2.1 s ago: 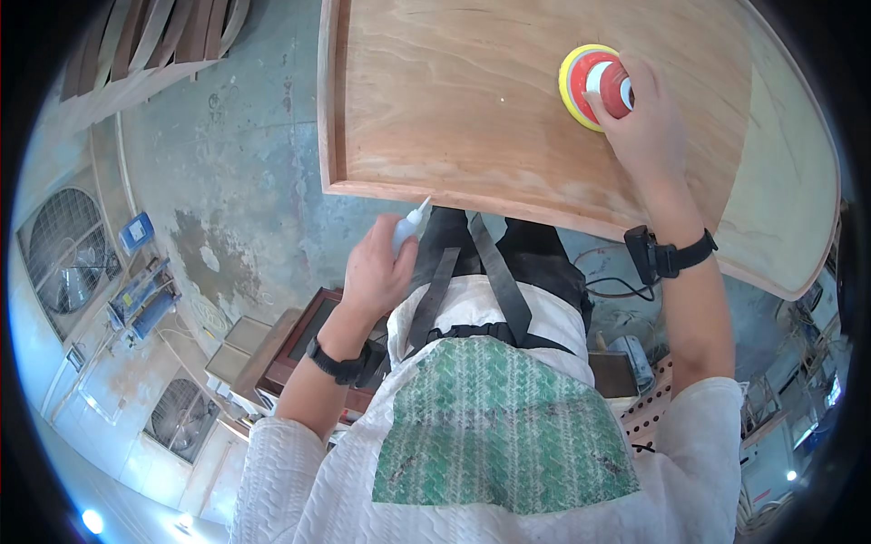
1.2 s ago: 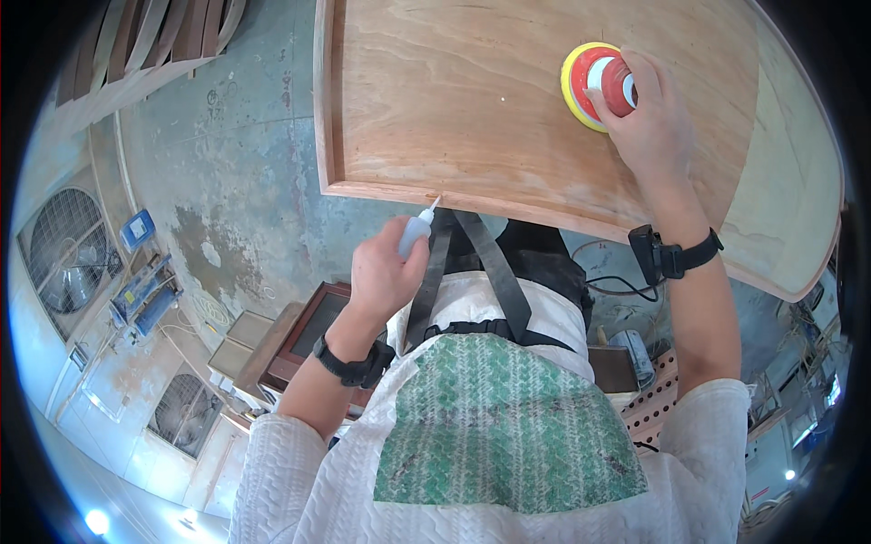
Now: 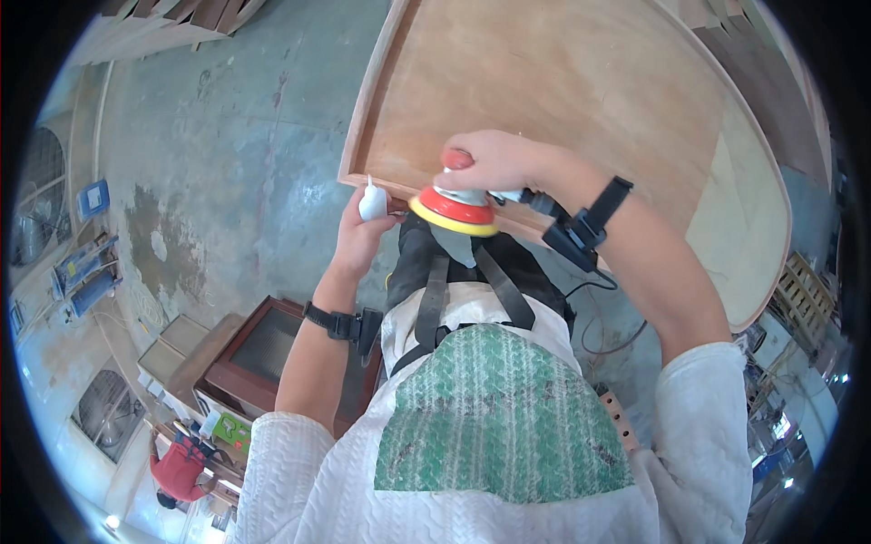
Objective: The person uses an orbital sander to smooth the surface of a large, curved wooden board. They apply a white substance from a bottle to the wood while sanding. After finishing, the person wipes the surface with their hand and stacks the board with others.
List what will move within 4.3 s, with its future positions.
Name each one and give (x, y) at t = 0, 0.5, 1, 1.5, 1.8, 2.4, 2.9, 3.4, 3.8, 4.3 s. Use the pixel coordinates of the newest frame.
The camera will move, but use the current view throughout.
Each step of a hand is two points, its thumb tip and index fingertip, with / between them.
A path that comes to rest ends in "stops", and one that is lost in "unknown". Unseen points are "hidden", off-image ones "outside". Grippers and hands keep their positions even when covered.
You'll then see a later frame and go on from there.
red and yellow orbital sander: (457, 197) (466, 198) (481, 201) (480, 234) (446, 224) (457, 230) (599, 135) (605, 146) (600, 124) (601, 124)
small white glue bottle: (373, 203) (369, 198) (367, 199) (370, 200) (368, 199) (368, 198) (395, 230) (466, 252) (452, 239) (403, 214)
left hand: (392, 218)/(389, 189) (391, 214)/(386, 191) (390, 214)/(386, 184) (391, 216)/(389, 191) (389, 217)/(388, 193) (385, 211)/(386, 189) (402, 229)/(403, 206) (460, 255)/(474, 222) (444, 240)/(458, 203) (400, 216)/(406, 176)
right hand: (440, 181)/(454, 168) (450, 186)/(462, 170) (467, 191)/(474, 173) (480, 245)/(486, 202) (452, 249)/(457, 206) (467, 240)/(477, 210) (605, 136)/(614, 131) (600, 151)/(630, 132) (599, 124)/(627, 106) (598, 122)/(623, 101)

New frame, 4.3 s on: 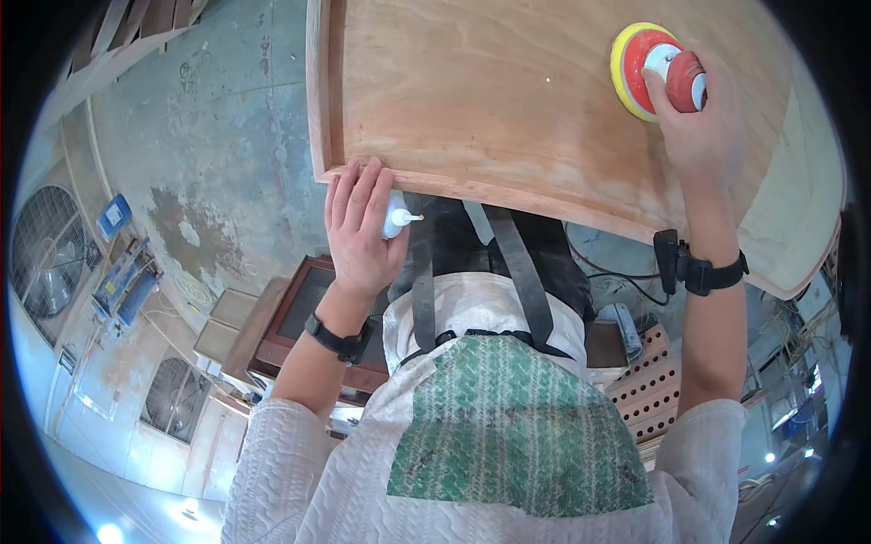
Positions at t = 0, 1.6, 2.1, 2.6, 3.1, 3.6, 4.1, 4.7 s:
red and yellow orbital sander: (657, 72) hidden hidden (675, 66) (673, 64) (672, 65) stops
small white glue bottle: (396, 216) (413, 237) (419, 226) (389, 241) (391, 236) (388, 229) (381, 224) (340, 219)
left hand: (396, 216)/(389, 170) (424, 227)/(395, 197) (434, 221)/(413, 184) (404, 241)/(386, 218) (401, 236)/(382, 211) (394, 226)/(380, 203) (390, 223)/(376, 201) (355, 216)/(344, 202)

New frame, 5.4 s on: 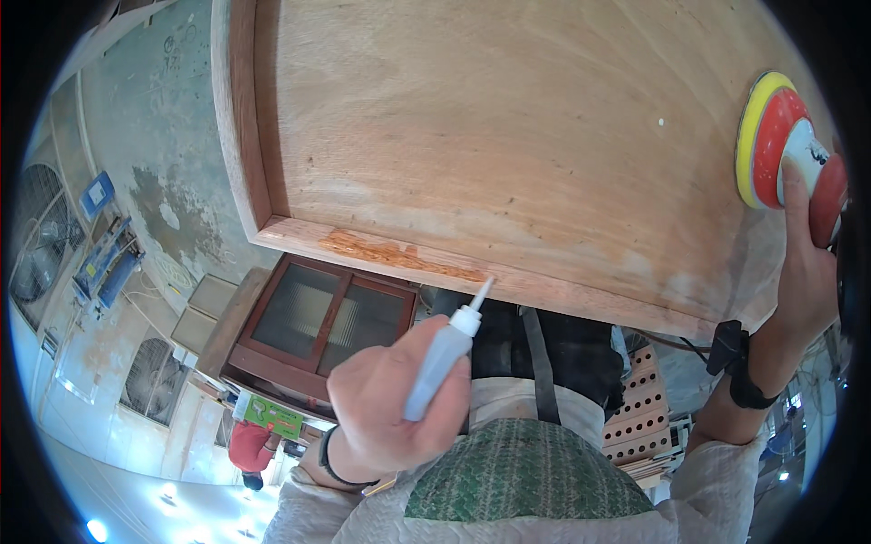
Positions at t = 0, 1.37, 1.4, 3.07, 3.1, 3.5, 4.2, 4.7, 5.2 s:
red and yellow orbital sander: (789, 150) (610, 350) (585, 347) (366, 312) (322, 300) (446, 306) (551, 346) (364, 372) (333, 378)
small white glue bottle: (442, 362) (240, 329) (240, 329) (253, 349) (251, 352) (250, 349) (252, 356) (229, 341) (219, 344)
left hand: (441, 364)/(438, 323) (257, 328)/(238, 289) (257, 329)/(236, 289) (269, 364)/(257, 317) (268, 366)/(255, 321) (272, 359)/(259, 315) (274, 368)/(263, 325) (249, 361)/(246, 324) (236, 362)/(235, 329)
right hand: (802, 167)/(819, 158) (594, 357)/(599, 278) (560, 354)/(573, 278) (280, 320)/(356, 214) (239, 307)/(319, 213) (345, 324)/(408, 193) (515, 338)/(565, 261) (382, 396)/(361, 325) (359, 395)/(327, 376)

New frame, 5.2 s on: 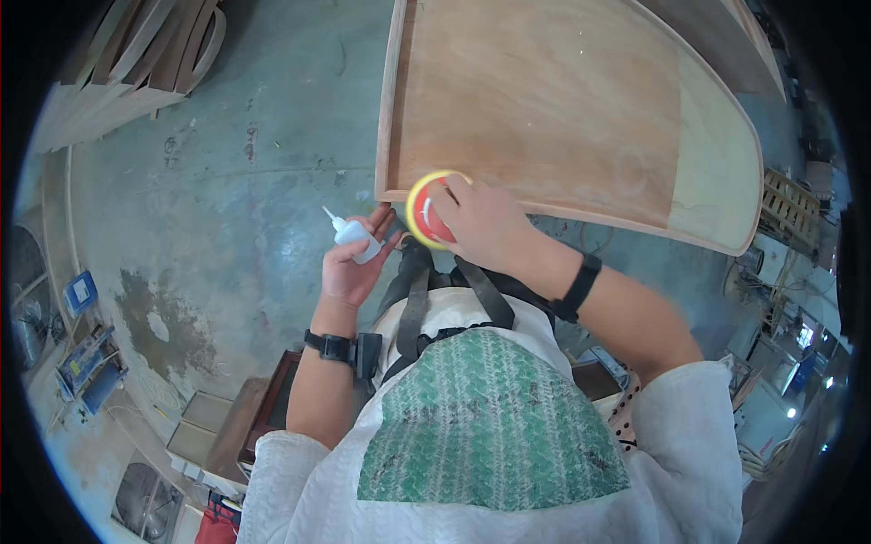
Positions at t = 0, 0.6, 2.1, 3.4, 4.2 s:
red and yellow orbital sander: (440, 211) (461, 203) (574, 123) (496, 185) (528, 203)
small white glue bottle: (354, 237) (357, 232) (422, 212) (406, 231) (409, 241)
left hand: (367, 243)/(368, 225) (371, 240)/(373, 220) (429, 212)/(428, 184) (421, 233)/(417, 219) (420, 248)/(425, 229)
right hand: (447, 234)/(442, 196) (459, 226)/(469, 185) (588, 121)/(587, 115) (490, 174)/(487, 160) (539, 207)/(527, 176)

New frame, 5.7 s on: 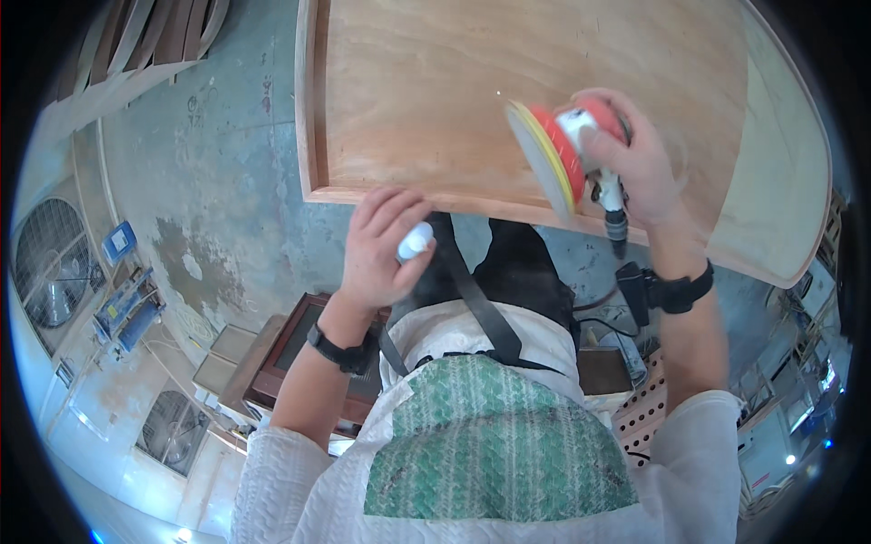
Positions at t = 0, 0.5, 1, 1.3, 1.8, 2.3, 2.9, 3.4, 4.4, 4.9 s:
red and yellow orbital sander: (568, 147) (461, 193) (423, 191) (463, 209) (581, 79) (616, 93) (600, 83) (599, 83) (600, 83) (474, 204)
small white glue bottle: (415, 241) (339, 257) (377, 251) (374, 254) (390, 241) (418, 264) (399, 242) (397, 245) (401, 241) (350, 251)
left hand: (427, 241)/(425, 206) (356, 253)/(346, 229) (388, 250)/(387, 221) (385, 254)/(383, 225) (400, 242)/(395, 200) (423, 263)/(422, 224) (405, 253)/(392, 233) (404, 253)/(395, 230) (405, 252)/(397, 230) (356, 255)/(349, 235)
right hand: (581, 124)/(575, 101) (446, 175)/(451, 150) (405, 177)/(422, 160) (450, 200)/(457, 171) (607, 78)/(607, 68) (617, 95)/(642, 64) (599, 82)/(627, 46) (595, 80)/(627, 44) (595, 79)/(630, 43) (484, 229)/(492, 179)

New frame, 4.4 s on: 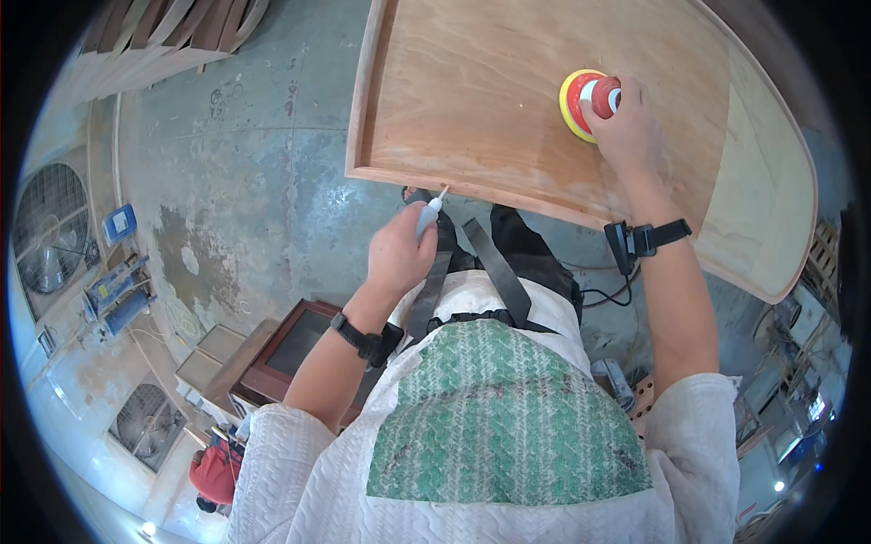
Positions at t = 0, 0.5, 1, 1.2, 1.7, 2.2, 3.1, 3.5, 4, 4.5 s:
red and yellow orbital sander: (592, 103) (493, 185) (463, 202) (454, 212) (486, 212) (584, 88) (518, 213) (343, 193) (545, 238) (650, 304)
small white glue bottle: (427, 216) (382, 221) (361, 218) (360, 217) (370, 219) (452, 223) (346, 226) (308, 229) (357, 209) (392, 220)
left hand: (430, 226)/(425, 208) (387, 226)/(384, 206) (368, 216)/(363, 205) (367, 216)/(362, 203) (376, 222)/(369, 187) (451, 234)/(467, 195) (343, 222)/(353, 187) (317, 226)/(312, 203) (361, 211)/(368, 182) (396, 222)/(407, 199)
right hand: (589, 100)/(616, 74) (499, 206)/(508, 165) (468, 229)/(469, 184) (458, 236)/(472, 192) (491, 217)/(501, 177) (589, 86)/(601, 87) (520, 214)/(548, 193) (336, 220)/(333, 201) (529, 251)/(574, 246) (639, 303)/(649, 313)

